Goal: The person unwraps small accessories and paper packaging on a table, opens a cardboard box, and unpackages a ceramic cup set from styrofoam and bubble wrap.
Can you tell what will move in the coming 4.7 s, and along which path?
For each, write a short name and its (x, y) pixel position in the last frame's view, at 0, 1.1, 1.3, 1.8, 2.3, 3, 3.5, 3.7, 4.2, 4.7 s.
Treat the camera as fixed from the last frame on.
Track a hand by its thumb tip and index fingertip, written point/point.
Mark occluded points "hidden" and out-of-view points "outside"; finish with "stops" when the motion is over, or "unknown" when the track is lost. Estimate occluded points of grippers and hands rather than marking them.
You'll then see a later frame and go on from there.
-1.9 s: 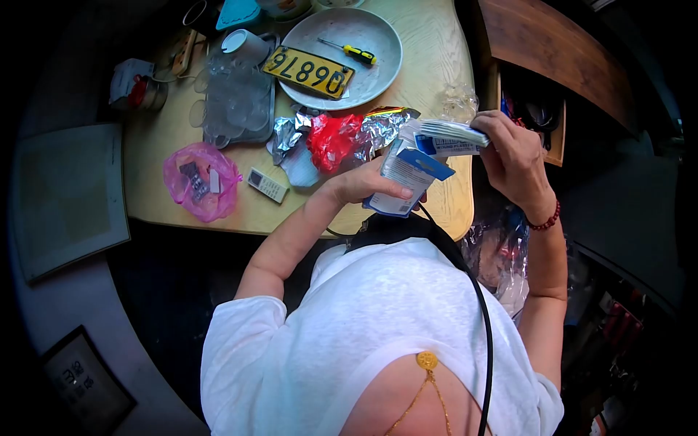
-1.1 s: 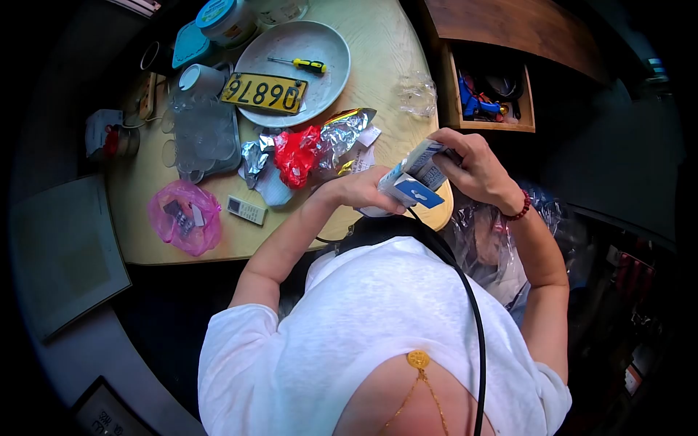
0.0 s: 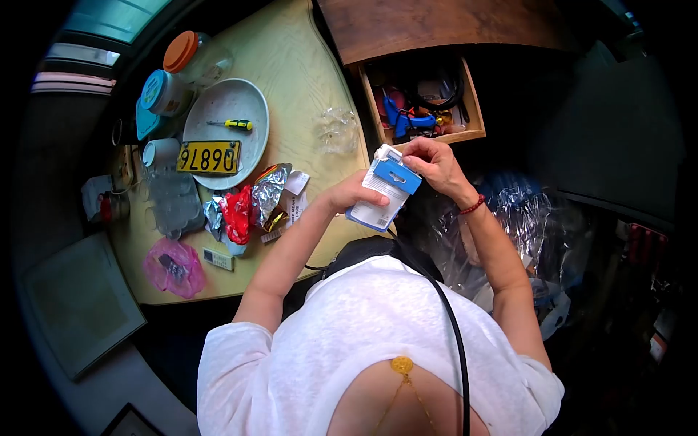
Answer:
blue and white retail box: (383, 191) (390, 79) stops
crumpled red and gold wrappers: (252, 205) (252, 205) (252, 205) (242, 206) (220, 251) (231, 255) (274, 202) (273, 200) (292, 189) (259, 198)
clear plastic wrapper: (337, 130) (337, 130) (337, 130) (323, 133) (281, 197) (286, 172) (285, 174) (287, 178) (311, 165) (276, 172)
white printed paper card: (294, 207) (294, 207) (294, 207) (294, 207) (294, 207) (276, 201) (270, 198) (270, 198) (287, 183) (250, 190)
crumpled silver foil wrapper: (214, 217) (214, 217) (214, 217) (214, 217) (214, 217) (214, 217) (214, 217) (214, 217) (214, 214) (225, 200)
left hand: (387, 202)/(397, 184) (332, 208)/(328, 206) (268, 229)/(250, 228) (244, 218)/(230, 214) (216, 264)/(208, 256) (230, 265)/(226, 258) (284, 214)/(286, 198) (285, 218)/(290, 204) (222, 200)/(205, 216) (227, 216)/(217, 211)
right hand: (408, 161)/(404, 157) (398, 71)/(411, 67) (381, 90)/(382, 68) (325, 145)/(323, 134) (292, 207)/(283, 195) (282, 197)/(285, 194) (278, 202)/(278, 193) (278, 209)/(277, 196) (294, 191)/(295, 183) (261, 203)/(262, 192)

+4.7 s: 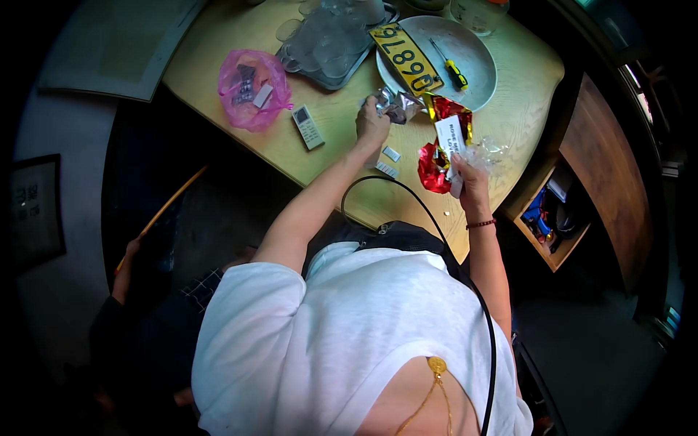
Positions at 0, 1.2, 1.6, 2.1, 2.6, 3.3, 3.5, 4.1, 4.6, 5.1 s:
crumpled red and gold wrappers: (443, 147) (285, 128) (300, 131) (327, 123) (335, 128) (406, 168) (405, 168) (430, 135) (472, 167) (474, 153)
clear plastic wrapper: (483, 155) (270, 125) (287, 127) (316, 117) (329, 124) hidden hidden hidden hidden hidden
small white ribbed block: (386, 169) (382, 166) (403, 148) (399, 149) (414, 136) (549, 222) (548, 213) hidden hidden hidden
left hand: (383, 116)/(378, 102) (289, 122)/(280, 110) (300, 127)/(296, 117) (332, 118)/(328, 107) (345, 136)/(343, 123) (400, 170)/(401, 154) (399, 168)/(399, 156) (441, 142)/(433, 126) (472, 185)/(476, 168) (470, 183)/(450, 121)
right hand: (454, 157)/(456, 149) (385, 175)/(389, 164) (413, 149)/(401, 153) (399, 157)/(404, 153) (411, 146)/(413, 141) (549, 229)/(554, 228) (547, 219)/(547, 220) (500, 191)/(503, 181) (474, 173)/(475, 161) (472, 155)/(475, 144)

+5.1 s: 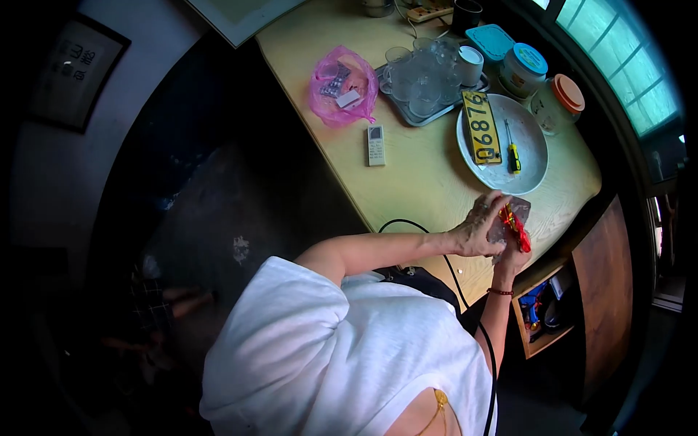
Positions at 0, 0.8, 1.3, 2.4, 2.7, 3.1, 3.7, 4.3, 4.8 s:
crumpled red and gold wrappers: (510, 226) (517, 234) (504, 243) outside outside outside outside (382, 3) outside
left hand: (500, 247)/(505, 192) (507, 266)/(522, 231) (495, 256)/(506, 240) outside outside outside (377, 3)/outside (373, 10)/outside (321, 39)/(325, 34)
right hand: (507, 227)/(513, 220) (515, 222)/(530, 207) (526, 223)/(513, 222) (465, 226)/(463, 226) (447, 222)/(444, 223) (421, 218)/(419, 220) (408, 220)/(405, 224) (411, 192)/(410, 195) (378, 138)/(380, 140)

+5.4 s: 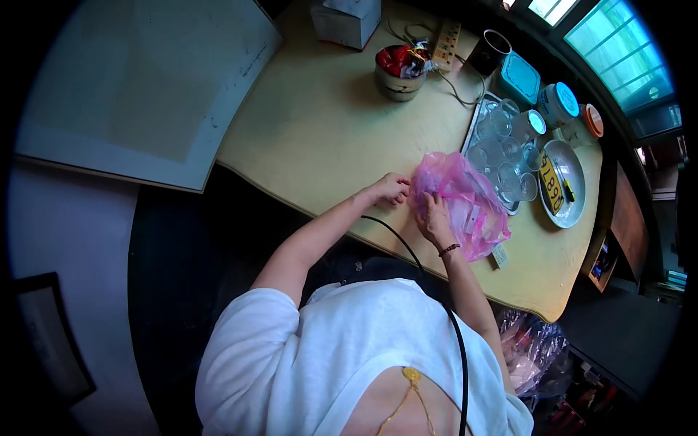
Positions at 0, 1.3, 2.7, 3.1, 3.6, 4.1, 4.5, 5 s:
pink plastic bag: (460, 205) (447, 196) stops
white cardboard box: (346, 19) (345, 14) (358, 101) (358, 101) (355, 98) (350, 95) (351, 95) (343, 92)
bubble-wrapped round base with cord: hidden hidden (354, 93) (350, 92) (350, 87) (347, 92) (352, 96) (404, 44)
left hand: (407, 188)/(410, 185) outside (294, 114)/(296, 102) (311, 119)/(317, 96) (317, 119)/(328, 98) (332, 132)/(334, 127) (333, 137)/(334, 133) (322, 129)/(330, 127)
right hand: (421, 211)/(425, 192) (350, 25)/(369, 17) (419, 111)/(421, 85) (368, 94)/(379, 76) (372, 72)/(376, 75) (355, 78)/(365, 80) (356, 88)/(380, 76) (436, 36)/(430, 35)

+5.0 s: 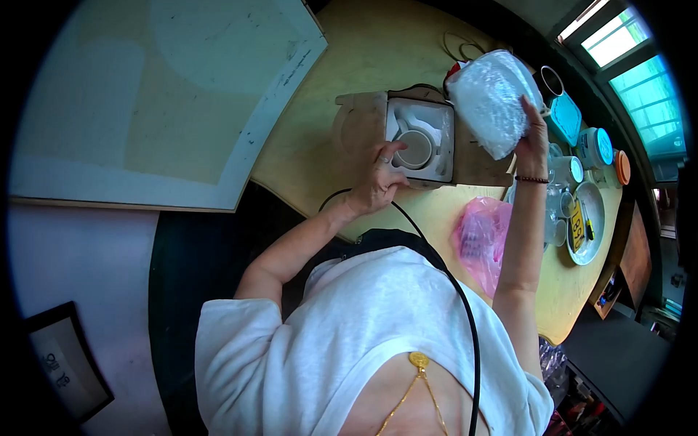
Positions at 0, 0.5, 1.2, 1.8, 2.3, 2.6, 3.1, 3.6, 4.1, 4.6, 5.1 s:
white cardboard box: (418, 140) (419, 139) (420, 135) (390, 117) (390, 114) (390, 114) (390, 114) (385, 117) stops
bubble-wrapped round base with cord: (493, 101) (505, 122) (492, 142) (466, 148) (516, 161) (523, 163) (485, 167) stops
white ceramic mug: (413, 148) (414, 148) (425, 134) (393, 118) (372, 80) (468, 185) (450, 206) stops
white styrofoam insert: (422, 131) (422, 131) (422, 131) (422, 131) (422, 131) (422, 131) (422, 131) (422, 131) (422, 131) (385, 127) (387, 125)
left hand: (393, 181)/(403, 182) (398, 165)/(402, 163) (410, 158)/(415, 154) (387, 145)/(391, 136) (348, 83)/(348, 73) (457, 206)/(460, 198) (439, 221)/(440, 219) (392, 164)/(387, 134) (384, 185)/(393, 175) (371, 179)/(374, 175) (370, 75)/(358, 70)
right hand: (524, 99)/(515, 91) (533, 122)/(526, 113) (514, 141)/(513, 137) (486, 150)/(489, 142) (537, 169)/(529, 157) (538, 162)/(542, 160) (498, 163)/(496, 165) (477, 131)/(475, 117) (411, 136)/(406, 131) (410, 163)/(404, 156) (400, 157)/(400, 155)

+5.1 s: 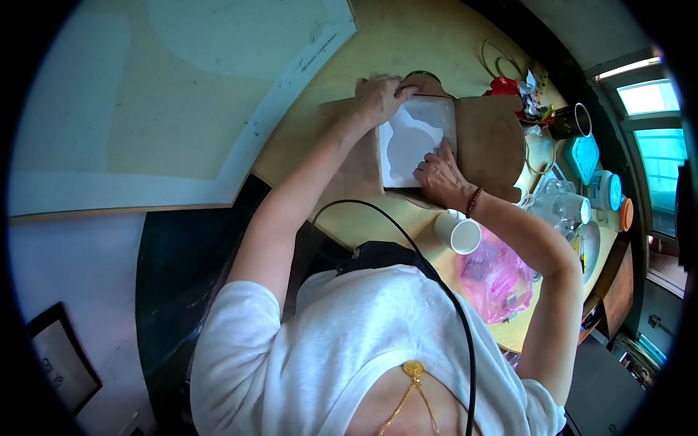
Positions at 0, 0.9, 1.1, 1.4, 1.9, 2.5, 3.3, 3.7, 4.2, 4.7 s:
white cardboard box: (418, 142) (433, 140) (423, 145) (423, 145) (403, 134) (400, 126) stops
white styrofoam insert: (417, 142) (430, 141) (419, 149) (423, 148) (407, 128) stops
slim bubble-wrapped spoon: hidden hidden hidden hidden (463, 135) (497, 218) (501, 251) (504, 266) (476, 241) (480, 236)
left hand: (414, 87)/(398, 76) (422, 85)/(406, 91) (413, 83)/(397, 88) (409, 89)/(394, 95) (388, 83)/(374, 84) (490, 194)/(489, 201) (473, 218)/(476, 228) (452, 231)/(454, 237) (445, 235)/(446, 236) (479, 244)/(484, 225)
right hand: (425, 180)/(426, 178) (422, 129)/(425, 113) (418, 139)/(419, 127) (444, 141)/(444, 129) (496, 151)/(501, 152) (507, 234)/(492, 236) (526, 276)/(522, 267) (525, 277)/(519, 276) (480, 241)/(484, 235) (507, 274)/(511, 266)

